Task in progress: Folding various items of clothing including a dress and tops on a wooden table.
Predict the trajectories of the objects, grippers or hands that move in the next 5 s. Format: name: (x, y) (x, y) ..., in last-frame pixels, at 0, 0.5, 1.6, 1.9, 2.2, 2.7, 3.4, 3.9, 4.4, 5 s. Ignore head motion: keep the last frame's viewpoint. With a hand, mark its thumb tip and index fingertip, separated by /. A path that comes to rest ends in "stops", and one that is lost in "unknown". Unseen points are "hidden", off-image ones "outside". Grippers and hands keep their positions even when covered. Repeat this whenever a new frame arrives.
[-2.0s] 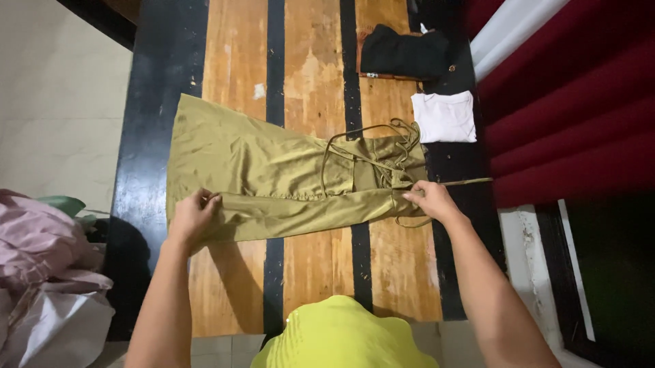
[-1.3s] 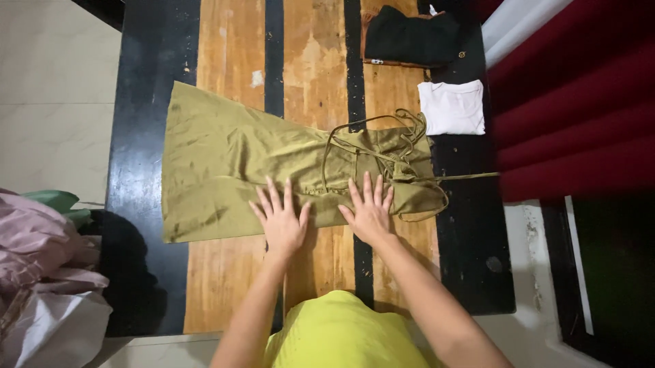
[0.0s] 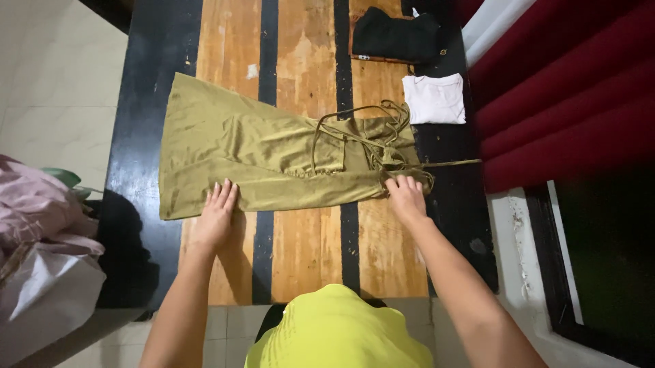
olive green satin dress: (287, 158) (288, 163) (290, 184) (291, 186) (294, 184) (295, 187) (290, 203) (289, 209) (285, 207) (297, 202)
left hand: (235, 212)/(234, 184) (224, 216)/(239, 194) (269, 189)/(255, 172) (279, 150)/(277, 143) (287, 139)/(284, 131) (263, 146)/(259, 138) (208, 177)/(196, 169) (204, 206)/(184, 188) (199, 213)/(169, 202) (294, 191)/(272, 169)
right hand: (394, 195)/(389, 182) (399, 205)/(396, 199) (361, 184)/(367, 162) (371, 159)/(369, 150) (372, 161)/(367, 147) (382, 158)/(386, 152) (398, 178)/(400, 173) (403, 203)/(400, 196) (401, 209)/(398, 200) (357, 201)/(370, 177)

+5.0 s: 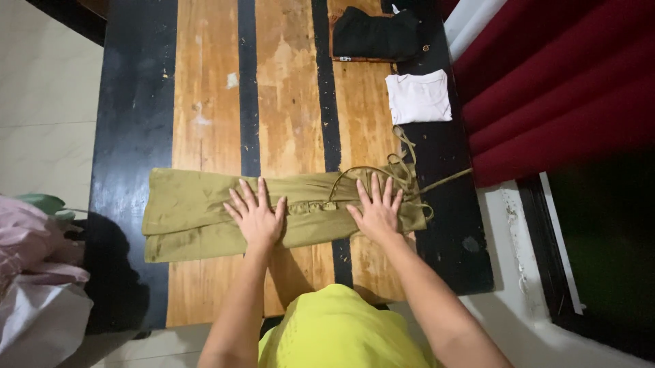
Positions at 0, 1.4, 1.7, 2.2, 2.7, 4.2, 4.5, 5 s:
olive green satin dress: (287, 210) (281, 209) (284, 210) (314, 205) (337, 199) (354, 207) (357, 208) (358, 202)
left hand: (283, 198)/(259, 178) (159, 218)/(140, 233) (169, 211)/(158, 222) (300, 197)/(299, 189) (317, 205)/(296, 175) (328, 212)/(319, 187) (304, 197)/(288, 193) (320, 198)/(316, 189)
right hand: (348, 204)/(360, 179) (348, 204)/(357, 180) (349, 204)/(357, 180) (346, 172)/(326, 179) (347, 198)/(345, 179) (374, 195)/(385, 172) (381, 197)/(390, 174) (376, 184)/(399, 182)

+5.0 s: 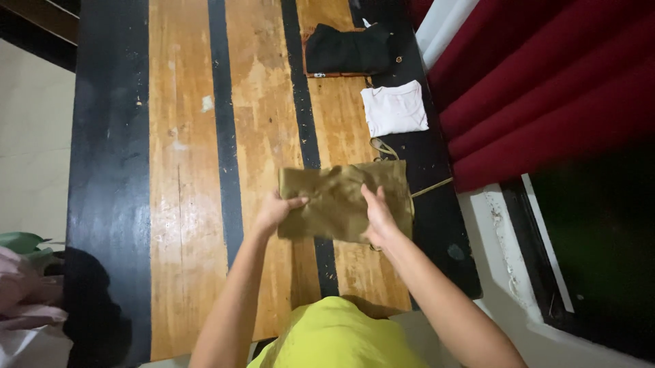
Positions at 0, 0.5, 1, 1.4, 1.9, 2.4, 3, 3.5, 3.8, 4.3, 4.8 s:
olive green satin dress: (343, 202) (307, 141) (313, 210) (316, 218) (313, 216) (310, 217) (311, 212) (286, 138) (266, 56) (262, 56) (254, 52)
left hand: (306, 200)/(302, 192) (325, 192)/(340, 181) (339, 262)/(339, 257) (310, 211)/(309, 193) (283, 214)/(268, 187) (310, 218)/(298, 194) (290, 210)/(288, 213) (266, 135)/(269, 134) (245, 54)/(247, 52) (242, 80)/(237, 85) (249, 81)/(217, 46)
right hand: (359, 184)/(382, 182) (341, 148)/(327, 133) (348, 177)/(348, 175) (354, 168)/(328, 186) (334, 195)/(339, 180) (313, 216)/(309, 195) (326, 202)/(326, 197) (308, 132)/(306, 123) (292, 58)/(292, 47) (292, 68)/(298, 56) (273, 79)/(284, 43)

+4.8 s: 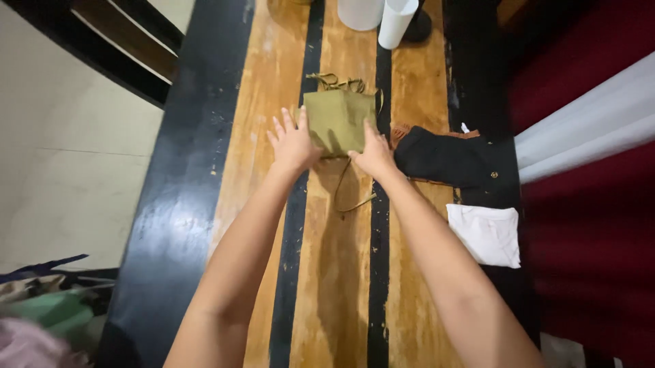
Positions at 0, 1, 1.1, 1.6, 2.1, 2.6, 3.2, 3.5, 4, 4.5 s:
left hand: (323, 149)/(298, 106) (181, 321)/(113, 268) (135, 361)/(51, 314) outside outside outside outside outside unknown
right hand: (349, 150)/(370, 114) (226, 263)/(199, 219) (185, 297)/(149, 250) outside outside outside outside unknown

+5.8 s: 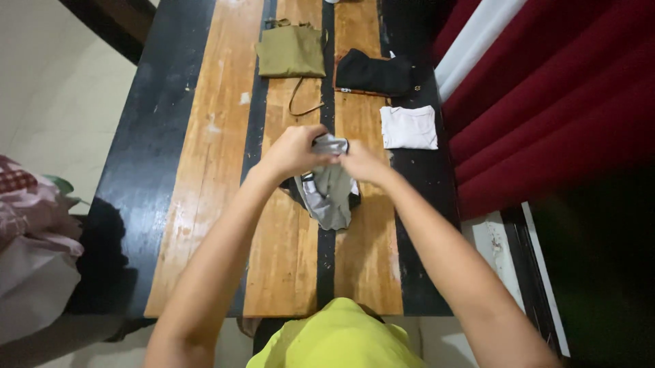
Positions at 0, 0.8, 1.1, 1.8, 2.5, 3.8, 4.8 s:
black camisole with white lining: (324, 184) (303, 154) (313, 170) (315, 177) (325, 198) (340, 210) (323, 216)
left hand: (334, 156)/(325, 139) (205, 142)/(207, 136) (210, 149)/(219, 149) (217, 137)/(224, 139) (250, 245)/(255, 239) (328, 261)/(323, 222) (296, 252)/(279, 225)
right hand: (335, 156)/(328, 149) (406, 122)/(399, 113) (399, 147)/(395, 143) (417, 143)/(410, 143) (412, 208)/(407, 201) (407, 220)/(417, 200) (323, 229)/(332, 202)

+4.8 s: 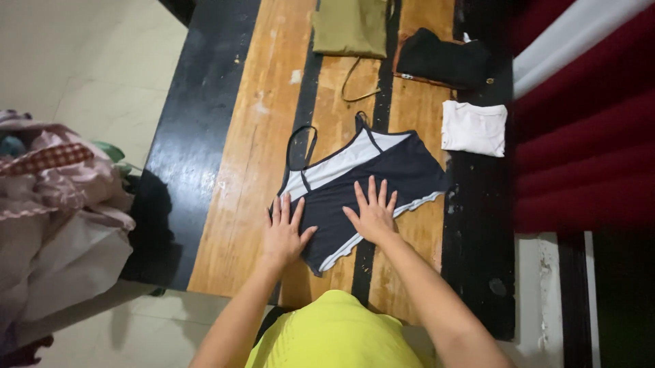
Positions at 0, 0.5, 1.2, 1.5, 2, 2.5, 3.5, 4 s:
black camisole with white lining: (348, 194) (359, 187) (344, 161) (346, 153) (340, 161) (339, 167) (340, 146) (344, 145)
left hand: (315, 228)/(301, 198) (367, 193)/(351, 171) (381, 131)/(368, 102) (355, 170)/(355, 146) (333, 209)/(328, 180) (305, 255)/(303, 235) (314, 168)/(310, 167) (321, 166)/(311, 165)
right hand: (346, 208)/(359, 181) (385, 189)/(402, 167) (389, 174)/(398, 151) (347, 191)/(362, 164) (364, 209)/(379, 184) (363, 247)/(351, 227) (377, 194)/(374, 186) (383, 180)/(388, 186)

